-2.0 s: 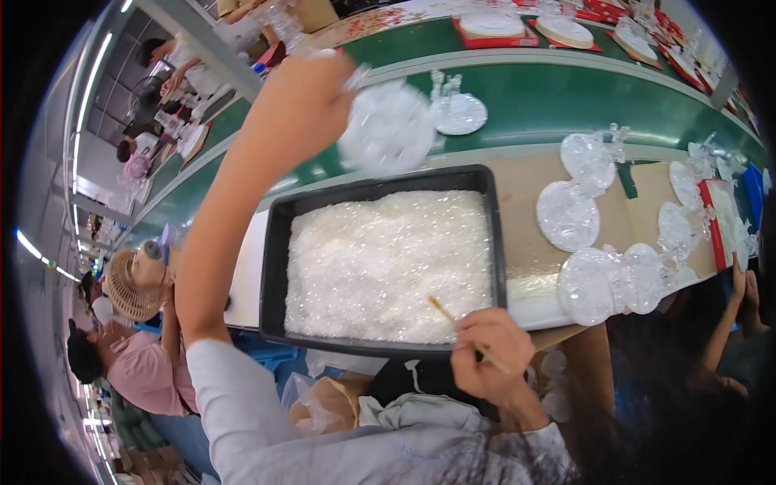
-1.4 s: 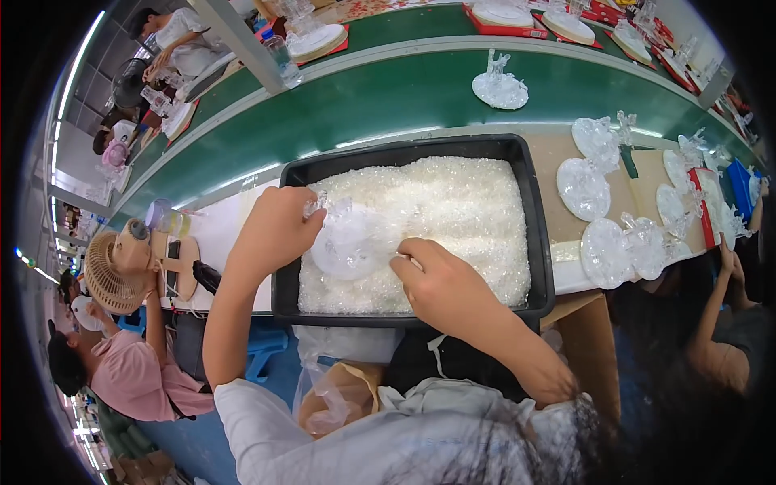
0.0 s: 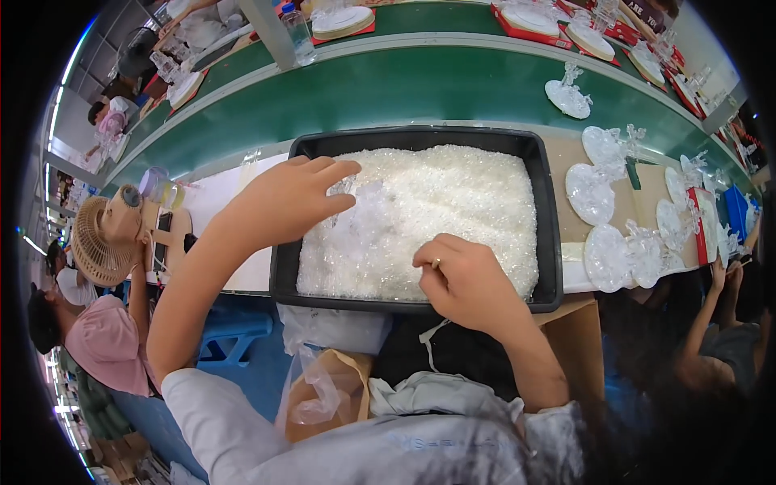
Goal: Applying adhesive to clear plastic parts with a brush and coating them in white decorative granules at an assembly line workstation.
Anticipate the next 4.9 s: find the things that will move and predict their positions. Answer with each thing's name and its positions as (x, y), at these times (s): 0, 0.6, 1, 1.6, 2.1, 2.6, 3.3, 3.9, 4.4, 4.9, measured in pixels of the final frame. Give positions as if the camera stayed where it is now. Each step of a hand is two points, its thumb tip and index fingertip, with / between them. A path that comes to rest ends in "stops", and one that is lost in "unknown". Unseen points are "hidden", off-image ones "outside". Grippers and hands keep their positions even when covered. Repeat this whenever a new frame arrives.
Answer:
clear plastic ornament with round base: (360, 209) (363, 224) (361, 230) (388, 237) (390, 235) (389, 233) (388, 232) (403, 217) (400, 215) (391, 220)
small wooden-handled brush: (434, 263) (439, 274) (445, 274) (432, 278) (434, 260) (433, 268) (480, 275) (438, 274) (442, 268) (475, 277)
left hand: (322, 211)/(347, 198) (321, 225)/(318, 224) (332, 248)/(323, 237) (375, 251)/(350, 238) (368, 246)/(373, 228) (370, 244)/(374, 230) (370, 248)/(380, 226) (388, 224)/(395, 209) (391, 219)/(388, 214) (378, 235)/(399, 208)
right hand: (431, 269)/(425, 266) (426, 273)/(418, 267) (432, 272)/(423, 267) (431, 286)/(417, 283) (441, 264)/(435, 259) (434, 272)/(423, 266) (466, 276)/(460, 269) (441, 277)/(432, 275) (432, 274)/(423, 271) (474, 279)/(462, 275)

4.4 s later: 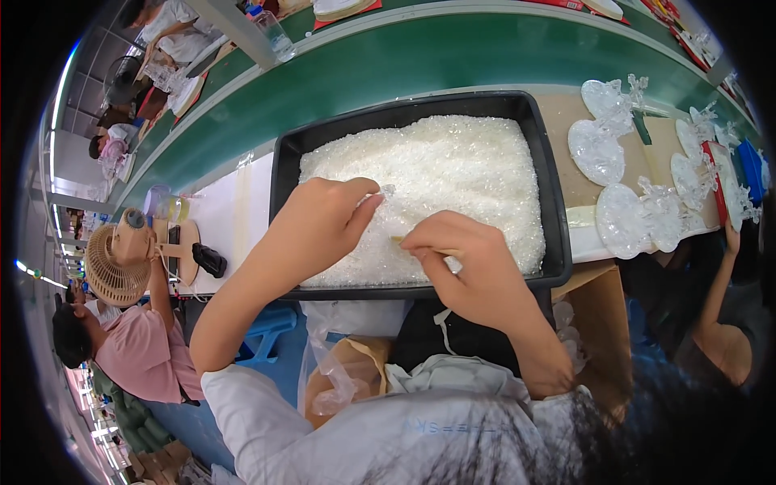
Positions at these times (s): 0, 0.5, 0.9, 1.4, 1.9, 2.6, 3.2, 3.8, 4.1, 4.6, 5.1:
clear plastic ornament with round base: (386, 195) (375, 202) (367, 204) (365, 200) (386, 194) (377, 180) (365, 176) (348, 150) (354, 154) (354, 144) (372, 162)
small wooden-handled brush: (434, 247) (470, 254) (507, 239) (538, 167) hidden hidden hidden hidden (393, 108) hidden hidden
left hand: (376, 201)/(374, 196) (365, 219)/(383, 189) (322, 191)/(350, 168) (308, 199)/(311, 168) (341, 220)/(340, 193) (322, 208)/(318, 182) (300, 201)/(299, 176) (300, 196)/(306, 168) (306, 192)/(313, 168) (313, 186)/(318, 163) (324, 193)/(327, 166)
right hand: (424, 254)/(414, 252) (469, 256)/(454, 253) (505, 236)/(493, 230) (515, 145)/(486, 124) (421, 182)/(414, 158) (437, 130)/(417, 115) (471, 106)/(450, 73) (471, 82)/(438, 44) (414, 149)/(383, 104) (401, 148)/(367, 106) (458, 80)/(425, 37)

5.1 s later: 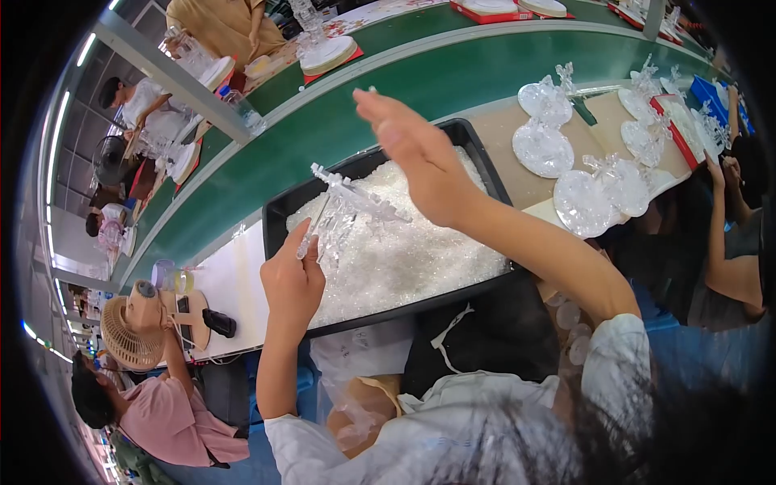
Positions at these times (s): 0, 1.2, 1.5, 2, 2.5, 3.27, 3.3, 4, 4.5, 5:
clear plastic ornament with round base: (344, 210) (372, 221) (373, 221) (363, 218) (363, 217) (359, 219) (360, 218) (365, 208) (373, 215) (377, 210)
small wooden-handled brush: hidden (485, 237) (448, 265) (437, 286) (432, 289) (434, 290) (437, 289) (443, 294) (456, 301) (444, 305)
left hand: (311, 243)/(308, 219) (339, 187)/(350, 174) (330, 205)/(347, 189) (327, 207)/(340, 193) (327, 209)/(341, 194) (325, 211)/(340, 197) (324, 211)/(340, 198) (321, 208)/(332, 198) (317, 216)/(326, 203) (319, 218)/(321, 212)
right hand: (386, 128)/(358, 99) (493, 247)/(505, 233) (455, 293)/(478, 267) (433, 318)/(447, 294) (427, 317)/(435, 296) (431, 321)/(446, 296) (429, 323)/(444, 297) (434, 319)/(449, 309) (455, 316)/(468, 317) (458, 314)/(469, 324)

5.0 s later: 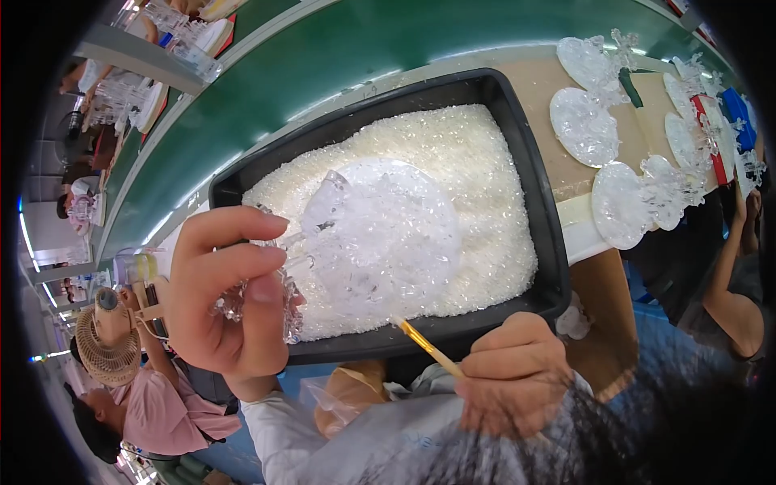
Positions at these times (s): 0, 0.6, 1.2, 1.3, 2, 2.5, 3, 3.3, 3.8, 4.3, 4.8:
clear plastic ornament with round base: (361, 242) (369, 243) (373, 243) (374, 242) (335, 247) (307, 288) (316, 293) (320, 295) (326, 294) (324, 294) (304, 308)
small wooden-handled brush: (456, 370) (446, 367) (445, 367) (444, 367) (453, 350) (452, 340) (442, 343) (414, 334) (427, 337) (417, 335) (412, 338)
left hand: (264, 270)/(266, 253) (270, 279)/(266, 255) (265, 286)/(262, 263) (272, 287)/(270, 263) (270, 288)/(263, 257) (240, 270)/(211, 234) (265, 268)/(241, 231) (278, 280)/(255, 245) (278, 279)/(260, 247) (280, 281)/(254, 247) (264, 295)/(239, 226)
right hand: (475, 388)/(486, 398) (453, 378)/(467, 386) (440, 397)/(448, 385) (436, 394)/(444, 384) (459, 375)/(471, 376) (438, 362)/(455, 352) (440, 373)/(455, 365) (411, 356)/(428, 359) (421, 365)/(443, 364) (406, 371)/(423, 362) (408, 376)/(416, 361)

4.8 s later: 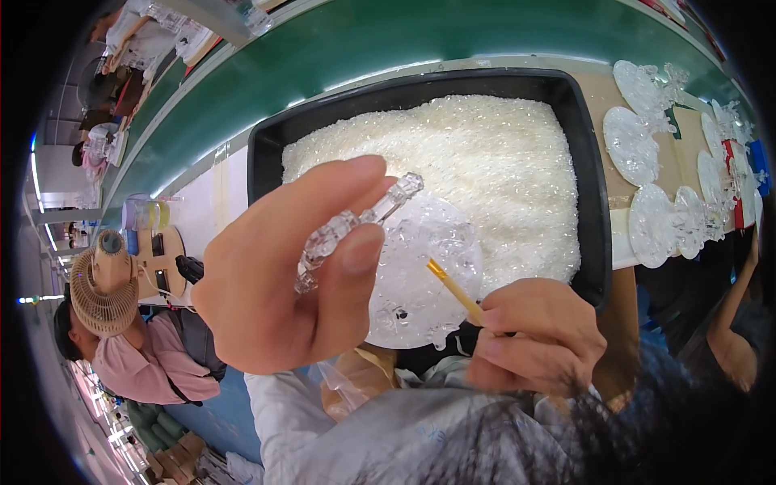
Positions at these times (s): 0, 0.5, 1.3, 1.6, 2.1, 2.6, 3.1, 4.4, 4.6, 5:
clear plastic ornament with round base: (409, 258) (403, 262) (412, 271) (419, 266) (392, 305) (399, 314) (411, 296) (397, 281) (400, 278) (401, 266)
small wooden-handled brush: (480, 315) (485, 320) (471, 317) (474, 311) (553, 310) (518, 323) (554, 320) (546, 329) (544, 335) (539, 325)
left hand: (364, 235)/(334, 151) (362, 224)/(339, 135) (345, 231)/(322, 146) (350, 249)/(326, 151) (342, 376)/(332, 345) (308, 417)/(313, 357) (294, 375)/(318, 311) (231, 337)/(262, 244) (233, 319)/(258, 234) (256, 337)/(281, 229)
right hand: (466, 356)/(486, 339) (471, 359)/(494, 344) (455, 343)/(475, 331) (459, 337)/(479, 325) (563, 320)/(600, 302) (492, 337)/(522, 333) (538, 353)/(577, 334) (509, 345)/(561, 334) (514, 362)/(559, 344) (512, 342)/(543, 336)

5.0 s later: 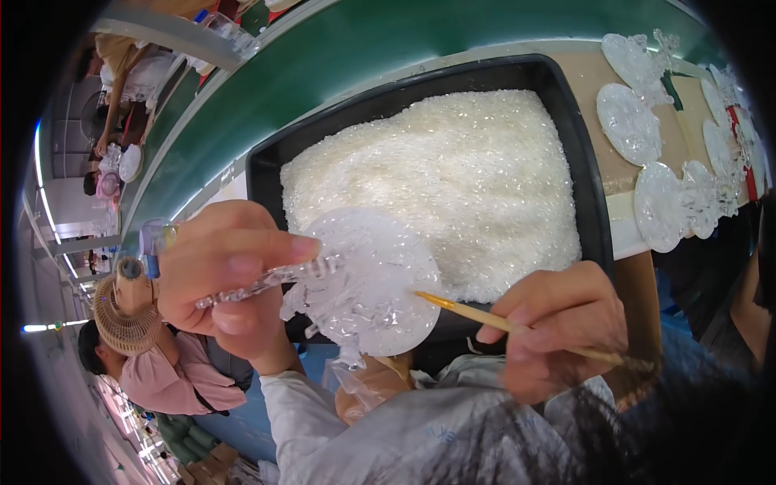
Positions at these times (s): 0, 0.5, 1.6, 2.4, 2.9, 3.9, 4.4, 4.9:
clear plastic ornament with round base: (355, 281) (338, 272) (336, 271) (344, 267) (355, 272) (354, 268) stops
small wooden-handled brush: (519, 329) (529, 329) (462, 320) (450, 328) (452, 335) (462, 328) (454, 325) (461, 338)
left hand: (232, 346)/(250, 258) (265, 253)/(277, 208) (284, 272)/(290, 214) (285, 263)/(288, 213) (312, 262)/(293, 225) (301, 261)/(287, 221) (288, 264)/(275, 220) (289, 287)/(269, 236)
right hand: (492, 347)/(521, 341) (501, 331)/(551, 317) (440, 336)/(464, 331) (431, 340)/(453, 331) (433, 351)/(439, 334) (450, 350)/(474, 347) (451, 342)/(467, 342) (450, 363)/(474, 353)

